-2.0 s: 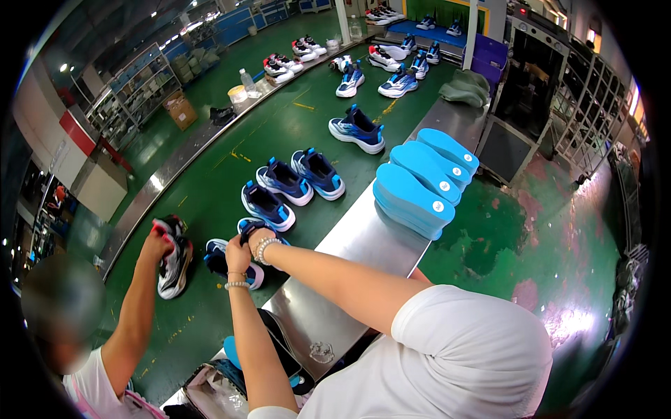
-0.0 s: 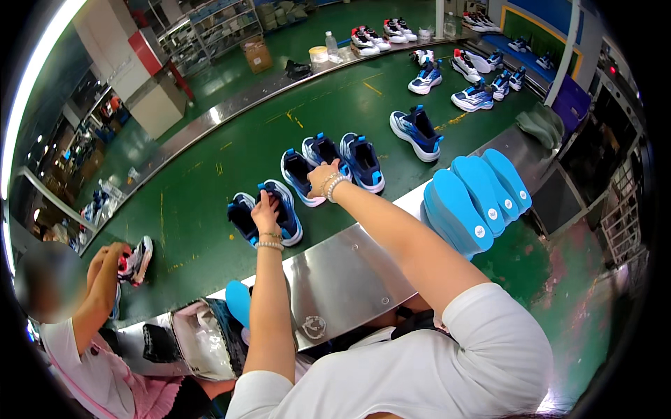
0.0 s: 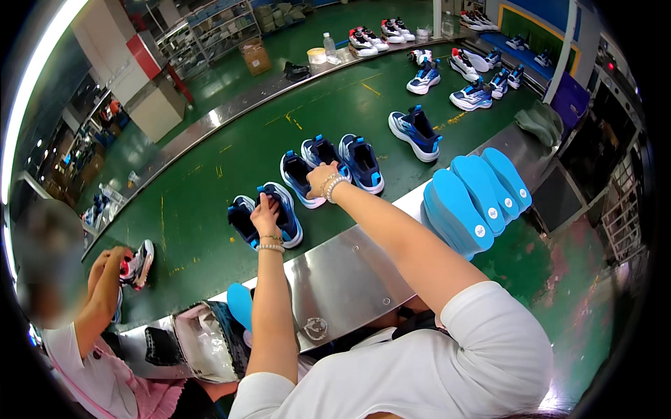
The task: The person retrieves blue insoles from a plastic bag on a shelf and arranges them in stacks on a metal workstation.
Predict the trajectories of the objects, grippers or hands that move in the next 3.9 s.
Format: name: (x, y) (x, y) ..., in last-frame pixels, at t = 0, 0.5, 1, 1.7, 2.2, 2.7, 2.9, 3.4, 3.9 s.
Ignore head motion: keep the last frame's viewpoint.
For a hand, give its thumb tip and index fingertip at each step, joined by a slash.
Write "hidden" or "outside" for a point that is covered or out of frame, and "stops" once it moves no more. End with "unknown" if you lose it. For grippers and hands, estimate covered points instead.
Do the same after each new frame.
navy and blue sneaker: (300, 178) (338, 190) (338, 190) (341, 194) (344, 194) (328, 195) (322, 192) (326, 202) (313, 206)
light blue insole: (461, 207) (461, 207) (465, 203) (357, 181) hidden hidden hidden hidden hidden
left hand: (262, 194)/(271, 197) (253, 204)/(259, 204) (186, 343)/(188, 350) (330, 176)/(312, 165) (330, 177)/(321, 164) (314, 190)/(313, 174) (309, 187)/(308, 171) (315, 192)/(316, 188) (321, 193)/(316, 186)
right hand: (309, 198)/(313, 183) (368, 197)/(366, 174) (463, 219)/(467, 186) (383, 190)/(386, 182) (341, 192)/(343, 191) (314, 190)/(312, 184) (312, 192)/(310, 185) (363, 228)/(359, 226) (401, 242)/(394, 246)

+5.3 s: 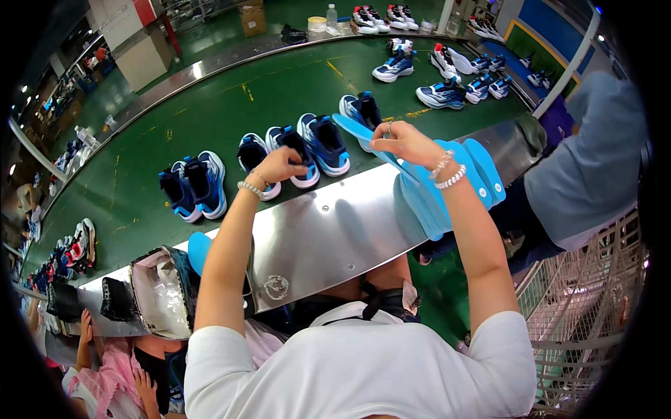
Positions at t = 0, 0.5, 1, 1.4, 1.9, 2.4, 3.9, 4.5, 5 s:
navy and blue sneaker: (294, 156) (291, 159) (292, 158) (294, 155) (314, 151) (283, 165) (264, 152) stops
light blue insole: (372, 141) (309, 146) hidden hidden hidden hidden hidden hidden hidden
left hand: (302, 167)/(294, 156) (276, 137)/(272, 131) (277, 140)/(274, 140) (277, 145)/(272, 147) (278, 147)/(275, 140) (279, 164)/(278, 164) (311, 130)/(305, 135) (315, 132)/(309, 142) (308, 136)/(303, 131)
right hand: (372, 144)/(374, 145) (299, 156)/(306, 154) (290, 156)/(291, 155) (275, 163)/(274, 155) (321, 180)/(315, 175) (477, 174)/(483, 156) (322, 146)/(321, 141) (308, 150)/(312, 144) (339, 166)/(332, 163)

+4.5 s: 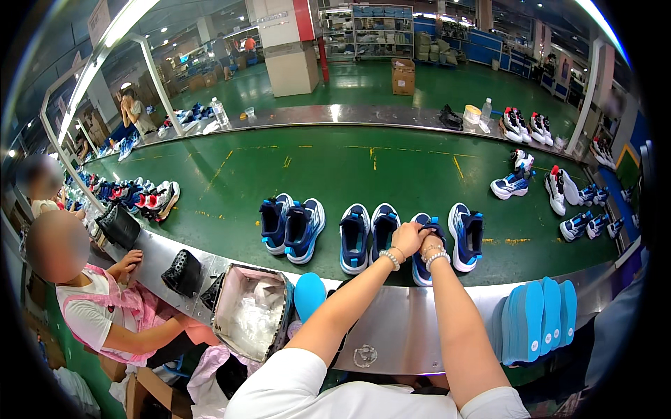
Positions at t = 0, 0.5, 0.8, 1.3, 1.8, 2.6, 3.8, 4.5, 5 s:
navy and blue sneaker: (426, 249) (424, 249) (416, 246) (405, 241) (401, 244) (408, 243) stops
navy and blue sneaker: (465, 237) (465, 237) (465, 237) (465, 237) (465, 237) (452, 249) (444, 239) (411, 238) (413, 243)
light blue insole: (567, 311) (567, 311) (567, 311) (567, 311) (570, 302) (497, 257) hidden hidden hidden
left hand: (431, 229)/(421, 235) (424, 231)/(422, 224) (425, 242)/(423, 239) (399, 255)/(400, 252) (396, 249)/(392, 248) (449, 228)/(444, 216) (435, 217)/(424, 222) (398, 237)/(396, 236) (396, 240)/(392, 240)
right hand: (416, 239)/(422, 235) (439, 272)/(434, 266) (569, 277)/(563, 275) (562, 316)/(575, 302) (566, 311)/(583, 289) (486, 249)/(478, 253) (430, 246)/(430, 239) (459, 334)/(457, 330) (452, 342)/(452, 337)

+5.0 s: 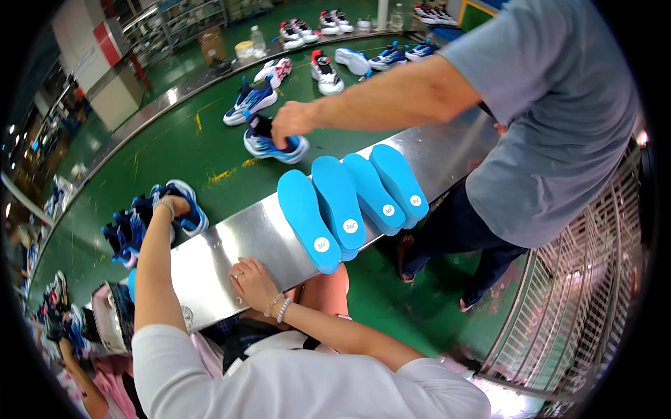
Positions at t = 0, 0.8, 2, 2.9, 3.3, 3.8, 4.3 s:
navy and blue sneaker: (186, 206) (158, 215) stops
navy and blue sneaker: (276, 144) (233, 177) (242, 175) (237, 178) (227, 177) (236, 180) (220, 183)
light blue insole: (307, 220) (307, 220) (315, 184) hidden hidden hidden hidden
left hand: (178, 211)/(177, 212) (256, 191)/(239, 193) (234, 164)/(232, 156) (231, 175)/(239, 162) (223, 168)/(224, 158) (242, 169)/(241, 165) (271, 150)/(281, 151)
right hand: (235, 279)/(235, 275) (241, 290)/(241, 286) (307, 212)/(312, 181) (234, 177)/(238, 173) (223, 172)/(227, 171) (311, 264)/(305, 262) (391, 252)/(390, 246)

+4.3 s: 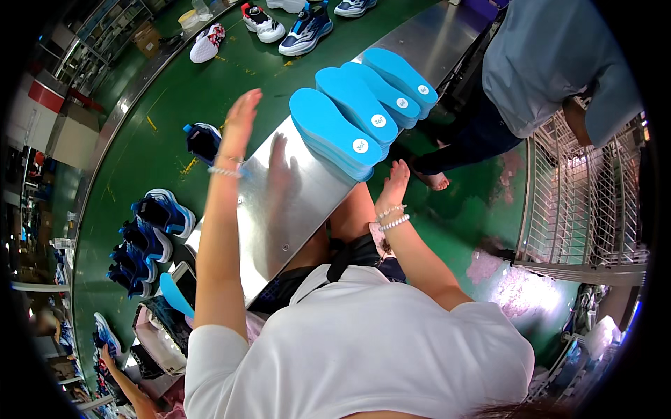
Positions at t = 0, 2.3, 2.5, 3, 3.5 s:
navy and blue sneaker: hidden (260, 81) (256, 94) (240, 121) (244, 124)
light blue insole: (356, 104) (356, 104) (359, 89) (304, 61) (249, 108)
left hand: (248, 101)/(258, 100) (282, 103)/(264, 88) (270, 104)/(262, 102) (228, 113)/(205, 100) (230, 116)/(227, 109)
right hand: (401, 165)/(397, 160) (389, 99)/(397, 79) (363, 109)/(367, 73) (328, 79)/(330, 59) (244, 114)/(253, 114)

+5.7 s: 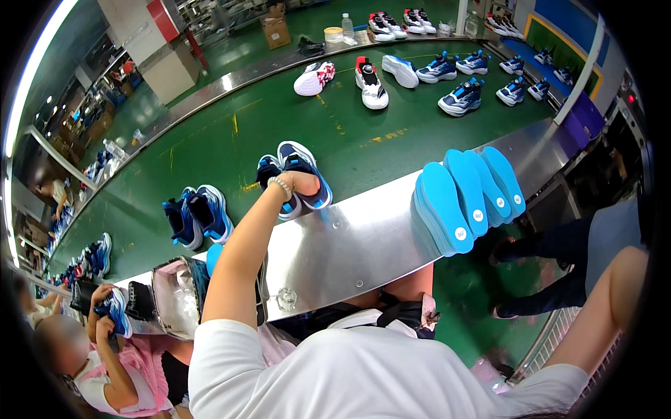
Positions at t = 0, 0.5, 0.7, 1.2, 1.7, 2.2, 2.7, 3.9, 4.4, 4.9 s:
navy and blue sneaker: hidden hidden (542, 109) (542, 109) (401, 141) (366, 152) (371, 155) (351, 151) (355, 161) (334, 167)
light blue insole: (447, 206) (447, 206) (447, 206) (447, 206) (448, 206) (459, 185) (388, 151) hidden hidden hidden
left hand: (304, 194)/(302, 196) (317, 180)/(317, 178) (304, 177)/(304, 171) (387, 158)/(393, 141) (411, 157)/(412, 156) (376, 172)/(368, 167) (369, 126)/(361, 132) (339, 151)/(330, 137) (355, 152)/(347, 145) (329, 166)/(326, 161)

